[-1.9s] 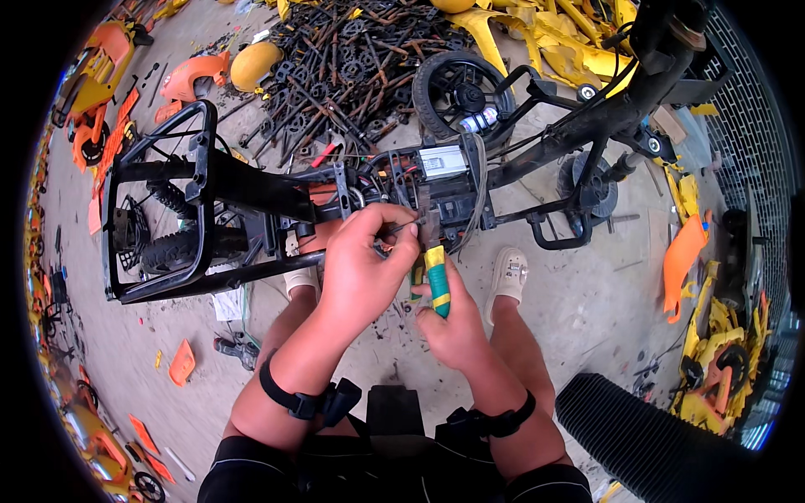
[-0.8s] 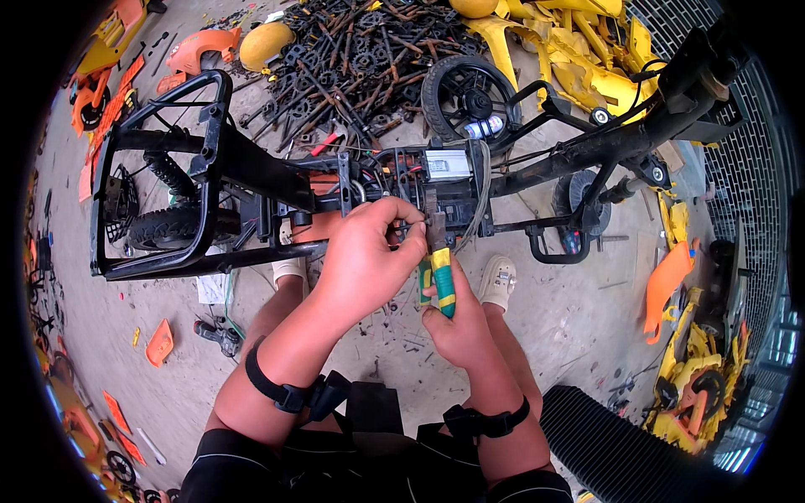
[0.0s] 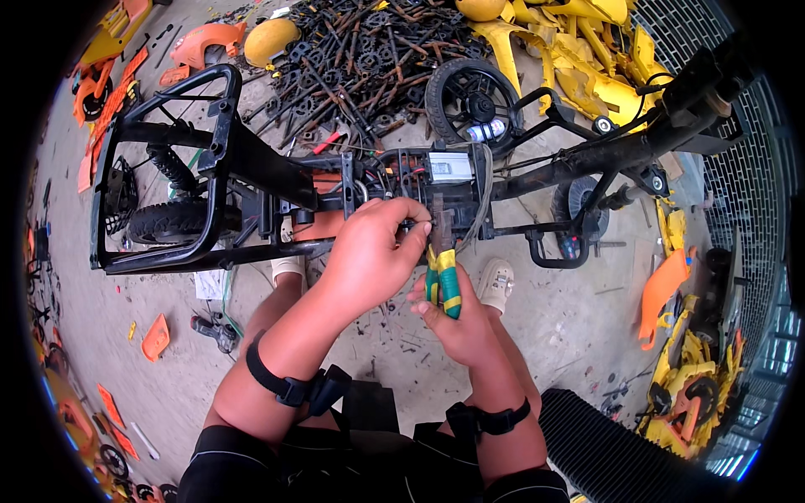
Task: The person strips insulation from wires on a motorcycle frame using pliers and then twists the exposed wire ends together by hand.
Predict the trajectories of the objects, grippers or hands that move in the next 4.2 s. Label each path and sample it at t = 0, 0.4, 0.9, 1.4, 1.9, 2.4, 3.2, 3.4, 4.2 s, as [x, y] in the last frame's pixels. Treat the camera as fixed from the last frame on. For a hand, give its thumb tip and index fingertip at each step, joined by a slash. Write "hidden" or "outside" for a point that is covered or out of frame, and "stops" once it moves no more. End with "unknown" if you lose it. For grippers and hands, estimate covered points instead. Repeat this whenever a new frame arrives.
green and yellow pliers: [443, 258] [440, 263] [478, 259] [500, 283] [470, 274] [458, 275] stops
thin black wire: [415, 224] [412, 226] [410, 220] [449, 229] [462, 240] [445, 239] [442, 250] [442, 248] [456, 238]
left hand: [423, 230]/[419, 220] [425, 234]/[420, 222] [429, 223]/[429, 219] [443, 227]/[450, 225] [455, 238]/[455, 230] [452, 247]/[454, 230] [446, 251]/[449, 241] stops
right hand: [419, 304]/[432, 260] [418, 301]/[422, 271] [444, 293]/[454, 258] [483, 308]/[474, 279] [451, 337]/[464, 279] [443, 339]/[460, 271] [440, 335]/[460, 271] stops

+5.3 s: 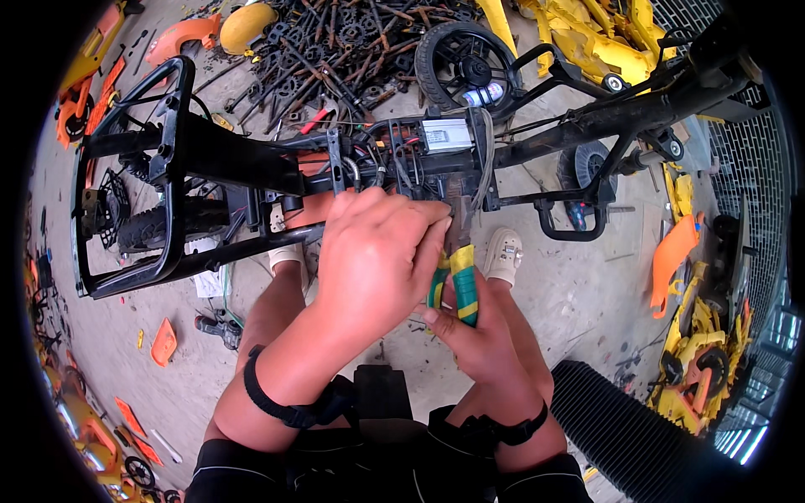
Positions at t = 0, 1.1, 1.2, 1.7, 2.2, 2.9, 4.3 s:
green and yellow pliers: [457, 258] [442, 252] [441, 250] [448, 252] [469, 269] [494, 277] [458, 285]
thin black wire: [449, 216] [436, 215] [436, 212] [416, 221] [432, 228] [453, 238] [447, 260]
left hand: [437, 226]/[438, 219] [434, 221]/[429, 213] [431, 219]/[427, 210] [443, 216]/[438, 211] [442, 236]/[442, 228] [445, 239]/[455, 233] [468, 265]/[464, 254]
right hand: [425, 314]/[437, 262] [420, 307]/[420, 266] [421, 306]/[421, 261] [427, 306]/[425, 254] [463, 285]/[458, 263] [473, 310]/[469, 264] [442, 308]/[441, 271]

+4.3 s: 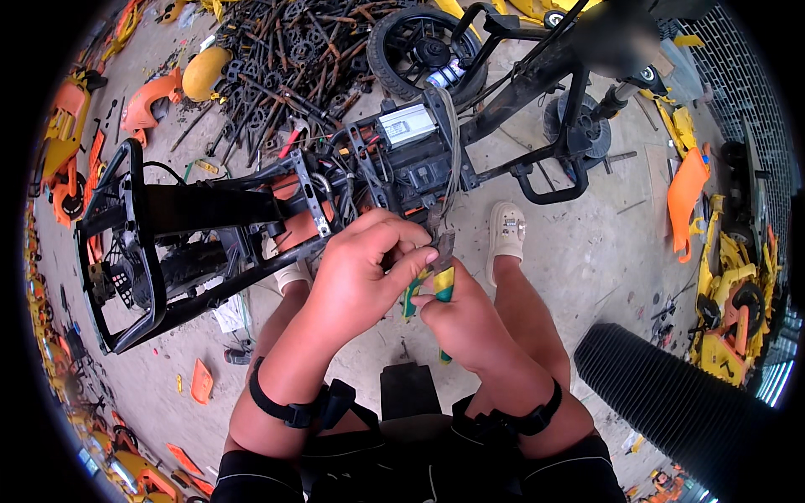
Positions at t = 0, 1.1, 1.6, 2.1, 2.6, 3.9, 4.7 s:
green and yellow pliers: [438, 275] [443, 284] [434, 284] [437, 286] [436, 292] stops
thin black wire: [405, 255] [404, 265] [394, 268] [397, 271] [396, 277] [389, 275] [388, 280]
left hand: [429, 256]/[421, 245] [423, 276]/[412, 266] [413, 272]/[403, 265] [418, 276]/[407, 269] [416, 282]/[405, 277] stops
right hand: [425, 302]/[419, 265] [425, 294]/[427, 258] [398, 287]/[410, 265] [400, 288]/[409, 270] [398, 297]/[406, 275] [391, 294]/[401, 272] [394, 292]/[404, 278]

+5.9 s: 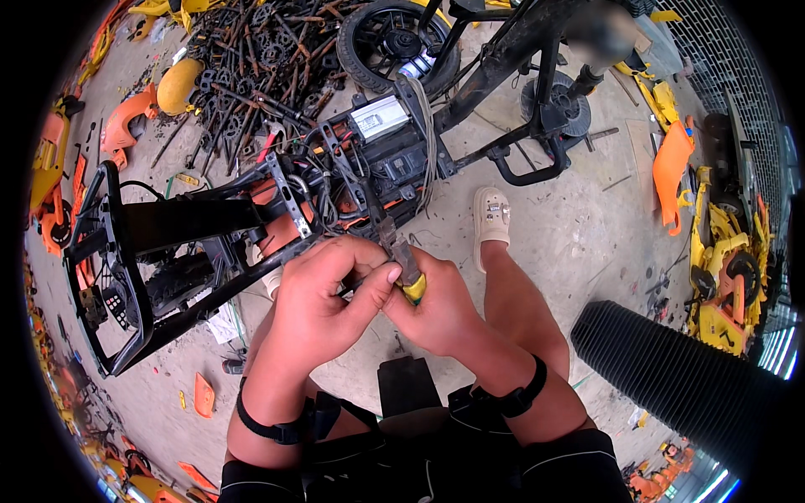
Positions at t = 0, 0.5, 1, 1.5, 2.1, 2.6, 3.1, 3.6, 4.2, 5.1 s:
green and yellow pliers: [413, 284] [412, 285] [411, 283] [414, 278] [421, 268] [420, 266] [488, 216] [436, 256] [425, 272] [417, 271]
thin black wire: [365, 275] [363, 278] [362, 277] [367, 271] [377, 262] [377, 255] [331, 227] [393, 234] [394, 247] [384, 252]
left hand: [391, 276]/[378, 269] [391, 277]/[378, 270] [389, 276]/[377, 270] [393, 270]/[380, 263] [403, 260]/[394, 252] [401, 254]/[392, 251] [337, 232]/[337, 242] [389, 244]/[391, 241] [411, 255]/[398, 244] [398, 258]/[386, 259]
right hand: [375, 285]/[385, 272] [374, 286]/[387, 275] [372, 285]/[385, 274] [379, 281]/[389, 269] [400, 276]/[392, 254] [392, 283]/[387, 249] [446, 233]/[450, 208] [415, 273]/[412, 247] [403, 285]/[396, 250] [408, 286]/[397, 253]

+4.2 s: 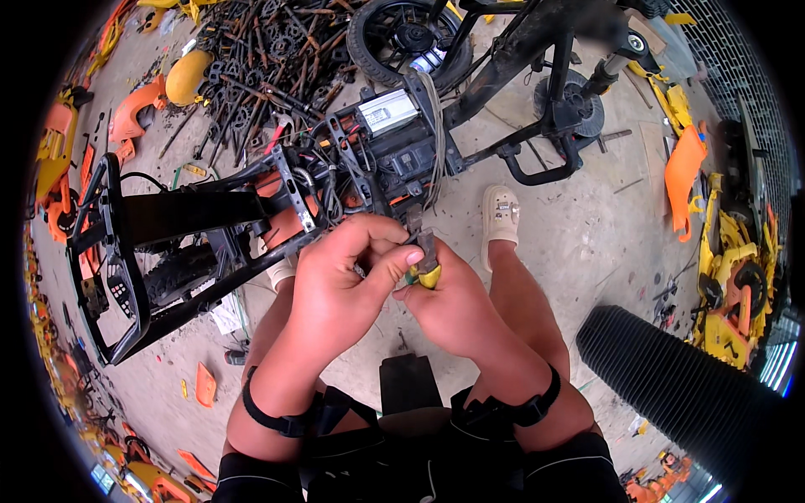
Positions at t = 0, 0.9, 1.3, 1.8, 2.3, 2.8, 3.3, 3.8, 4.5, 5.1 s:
green and yellow pliers: [428, 272] [420, 270] [418, 274] [414, 275] [407, 285] [421, 280] [396, 289] [386, 290] [411, 278] [443, 264]
thin black wire: [395, 245] [385, 250] [374, 253] [368, 263] [360, 282] [371, 285] [339, 298] [324, 302] [370, 280] [404, 245]
left hand: [412, 255]/[399, 243] [399, 257]/[387, 257] [389, 260]/[379, 268] [389, 270]/[384, 273] [376, 286]/[369, 279] [382, 294]/[372, 283] [350, 305]/[339, 297] [335, 308]/[323, 299] [368, 285]/[363, 283] [400, 258]/[399, 251]
right hand: [404, 285]/[399, 247] [410, 285]/[400, 251] [411, 282]/[404, 254] [384, 280]/[390, 268] [368, 279]/[379, 273] [381, 276]/[386, 268] [352, 284]/[354, 274] [343, 285]/[343, 274] [396, 283]/[388, 260] [426, 275]/[418, 253]

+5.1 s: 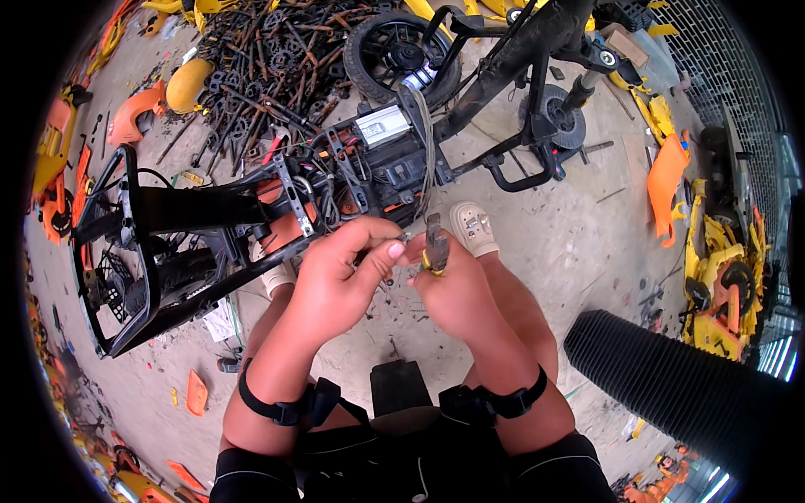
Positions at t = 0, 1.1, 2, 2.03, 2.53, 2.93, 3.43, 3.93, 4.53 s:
green and yellow pliers: [435, 262] [449, 269] [448, 266] [447, 267] [448, 266] [463, 256] [442, 266] [423, 284] [418, 260]
thin black wire: [402, 239] [428, 253] [423, 254] [423, 255] [420, 257] [413, 239] [415, 247] [432, 258] [396, 218]
left hand: [399, 249]/[398, 244] [438, 260]/[434, 248] [436, 259]/[430, 252] [436, 259]/[430, 252] [433, 260]/[426, 257] [414, 249]/[407, 246] [429, 253]/[423, 245] [423, 260]/[428, 261] [397, 227]/[395, 222]
right hand: [419, 272]/[412, 251] [429, 279]/[424, 253] [426, 262]/[434, 251] [426, 262]/[436, 251] [426, 262]/[434, 251] [435, 253]/[442, 239] [421, 275]/[429, 230] [406, 308]/[389, 278] [418, 298]/[397, 265]

